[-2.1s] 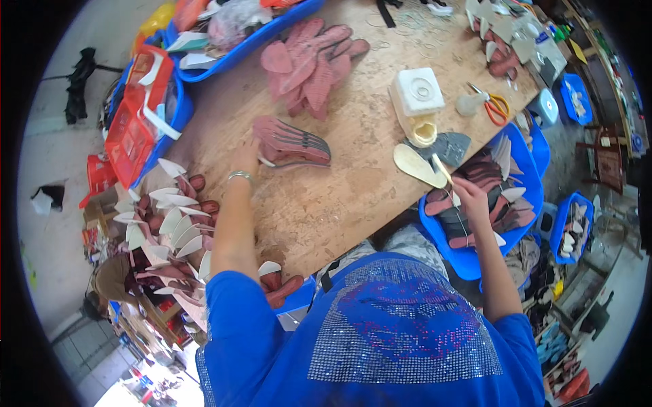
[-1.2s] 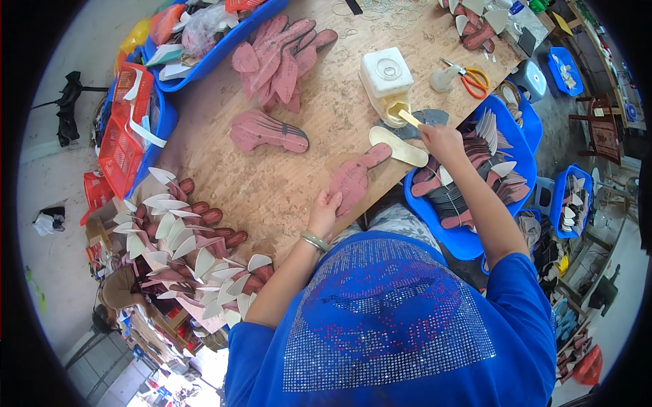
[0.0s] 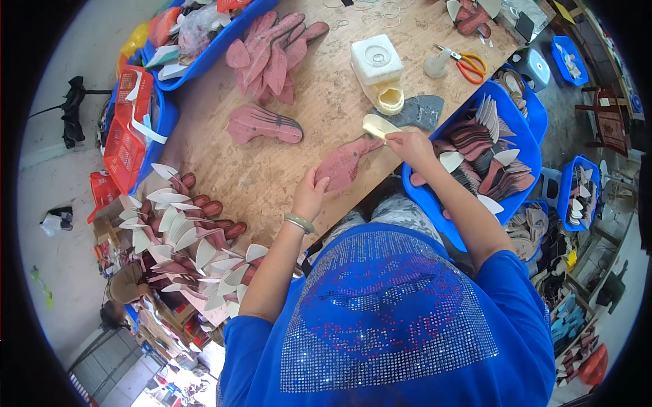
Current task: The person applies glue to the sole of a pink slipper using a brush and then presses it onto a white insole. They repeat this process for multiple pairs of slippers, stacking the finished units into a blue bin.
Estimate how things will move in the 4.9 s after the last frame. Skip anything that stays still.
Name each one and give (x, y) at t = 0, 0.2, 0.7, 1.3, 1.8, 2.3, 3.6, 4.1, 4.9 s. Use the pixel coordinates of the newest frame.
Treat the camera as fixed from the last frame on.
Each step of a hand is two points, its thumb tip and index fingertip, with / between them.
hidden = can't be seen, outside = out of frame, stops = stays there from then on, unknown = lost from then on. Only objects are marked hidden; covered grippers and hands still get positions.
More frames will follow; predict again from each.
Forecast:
cream-handled glue brush: (381, 134) (356, 153) (389, 134) (364, 168) (398, 101) (409, 128) (377, 143) (356, 164) (386, 164)
left hand: (327, 178)/(324, 172) (329, 179)/(325, 173) (327, 180)/(327, 175) (336, 179)/(328, 175) (338, 183)/(340, 186) (334, 182)/(337, 177) (334, 185)/(338, 179) stops
right hand: (392, 143)/(391, 139) (374, 163)/(371, 157) (399, 140)/(398, 138) (388, 175)/(382, 169) (409, 107)/(410, 108) (423, 137)/(422, 132) (391, 148)/(389, 145) (371, 170)/(369, 166) (399, 178)/(398, 172)

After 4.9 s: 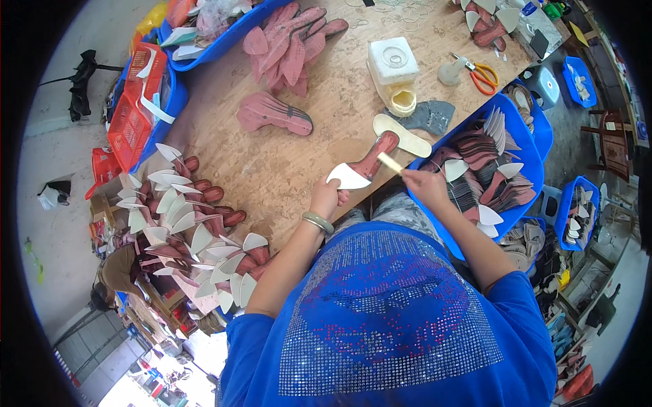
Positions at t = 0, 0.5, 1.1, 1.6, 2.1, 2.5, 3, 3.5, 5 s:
cream-handled glue brush: (393, 165) (375, 159) (351, 140) (412, 125) (433, 147) (423, 118) (410, 102) (396, 162) (386, 137)
pink insole with white toe: (363, 166) (363, 165) (351, 156) (283, 37) (284, 29) hidden hidden hidden hidden
pink insole with white toe: hidden hidden hidden hidden (277, 131) (286, 149) (346, 165) (354, 161) (351, 160)
left hand: (339, 180)/(343, 179) (341, 180)/(345, 177) (324, 171)/(326, 165) (256, 86)/(253, 71) (251, 131)/(247, 111) (252, 150)/(250, 138) (321, 177)/(322, 175) (332, 181)/(338, 181) (330, 173)/(329, 172)
right hand: (405, 180)/(404, 173) (387, 170)/(386, 165) (374, 154)/(367, 149) (431, 148)/(424, 140) (446, 163)/(443, 158) (435, 131)/(433, 127) (422, 111)/(422, 111) (412, 174)/(409, 168) (399, 144)/(398, 141)

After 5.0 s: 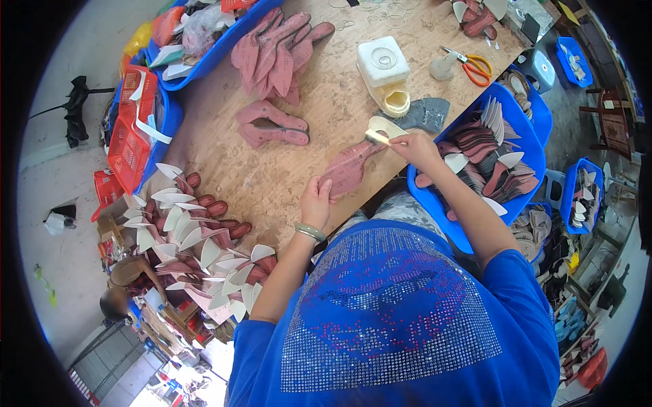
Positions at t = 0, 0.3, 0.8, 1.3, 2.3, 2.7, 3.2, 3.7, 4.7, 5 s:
cream-handled glue brush: (382, 139) (401, 147) (369, 170) (402, 102) (389, 153) (388, 124) (367, 154) (366, 151) (378, 150) (356, 169)
left hand: (329, 180)/(329, 179) (331, 179)/(332, 178) (342, 183)/(330, 179) (342, 182)/(346, 186) stops
right hand: (396, 145)/(395, 142) (410, 158)/(410, 154) (394, 175)/(390, 170) (413, 107)/(414, 106) (406, 163)/(404, 160) (401, 129)/(400, 128) (382, 163)/(381, 159) (381, 158)/(380, 155) (394, 160)/(391, 156) (371, 173)/(368, 169)

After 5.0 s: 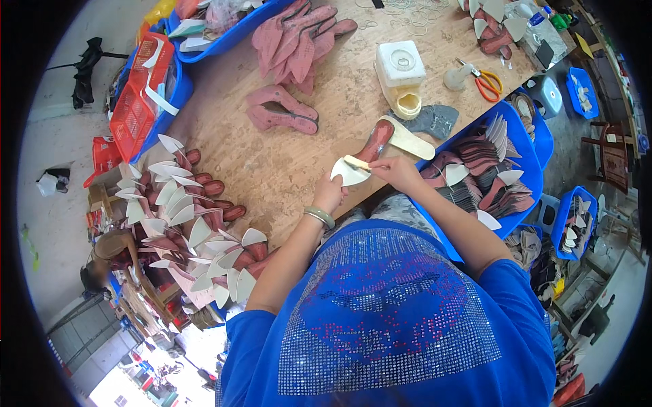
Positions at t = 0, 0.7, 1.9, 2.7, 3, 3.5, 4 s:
cream-handled glue brush: (361, 164) (404, 132) (385, 128) (430, 134) (432, 132) (413, 105) (424, 124)
pink insole with white toe: (365, 157) (364, 157) (286, 57) (298, 34) hidden hidden hidden
pink insole with white toe: (279, 119) (279, 119) (279, 119) (283, 124) (290, 131) (335, 158) (364, 168)
left hand: (342, 176)/(346, 177) (341, 175)/(346, 176) (265, 102)/(259, 92) (256, 130)/(254, 105) (262, 135)/(261, 111) (314, 175)/(315, 168) (350, 178)/(354, 175)
right hand: (375, 170)/(372, 165) (414, 143)/(414, 139) (402, 143)/(399, 136) (443, 152)/(441, 146) (444, 148)/(443, 142) (425, 112)/(424, 112) (435, 137)/(434, 135)

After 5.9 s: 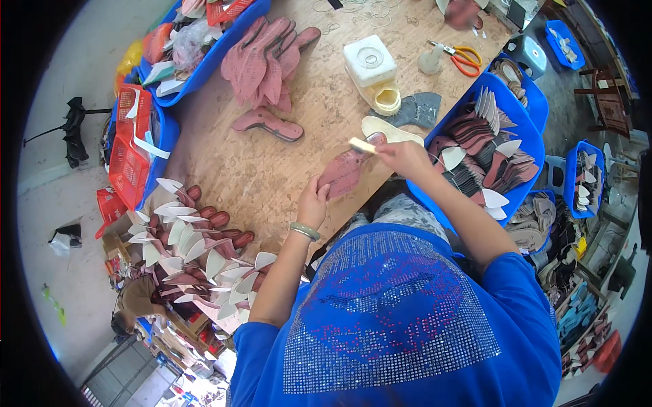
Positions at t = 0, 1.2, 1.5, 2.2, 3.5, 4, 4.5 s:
cream-handled glue brush: (366, 147) (394, 103) (392, 98) (373, 174) (364, 142) (378, 159) (388, 143)
pink insole with white toe: (346, 168) (352, 160) (353, 162) (348, 164) (350, 165) (328, 155) (250, 60)
left hand: (327, 185)/(326, 181) (339, 186)/(343, 192) (340, 185)/(343, 185) (330, 185)/(338, 188) (334, 187)/(343, 188) (309, 182)/(317, 183) (239, 108)/(233, 98)
right hand: (382, 156)/(380, 152) (406, 109)/(406, 110) (406, 105)/(408, 107) (390, 184)/(388, 179) (377, 152)/(376, 148) (396, 169)/(394, 162) (407, 158)/(405, 150)

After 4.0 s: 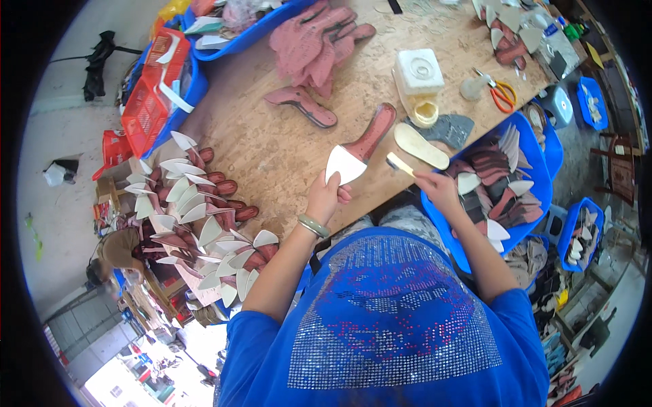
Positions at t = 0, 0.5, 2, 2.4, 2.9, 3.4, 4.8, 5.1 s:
cream-handled glue brush: (403, 166) (418, 153) (431, 115) (433, 127) (396, 161) (418, 147) (424, 145) (430, 114)
pink insole with white toe: (360, 149) (305, 37) stops
pink insole with white toe: (301, 103) (301, 103) (349, 163) (376, 168) (373, 170) (372, 161) (375, 154) (387, 166)
left hand: (335, 170)/(341, 173) (282, 79)/(278, 68) (332, 171)/(331, 162) (361, 177)/(362, 171) (359, 178)/(364, 180) (352, 168)/(354, 162) (366, 177)/(355, 157) (361, 173)/(364, 183)
right hand: (419, 179)/(417, 173) (433, 171)/(432, 163) (440, 123)/(440, 123) (442, 140)/(442, 136) (413, 178)/(411, 172) (426, 159)/(425, 154) (437, 159)/(433, 155) (442, 126)/(442, 126)

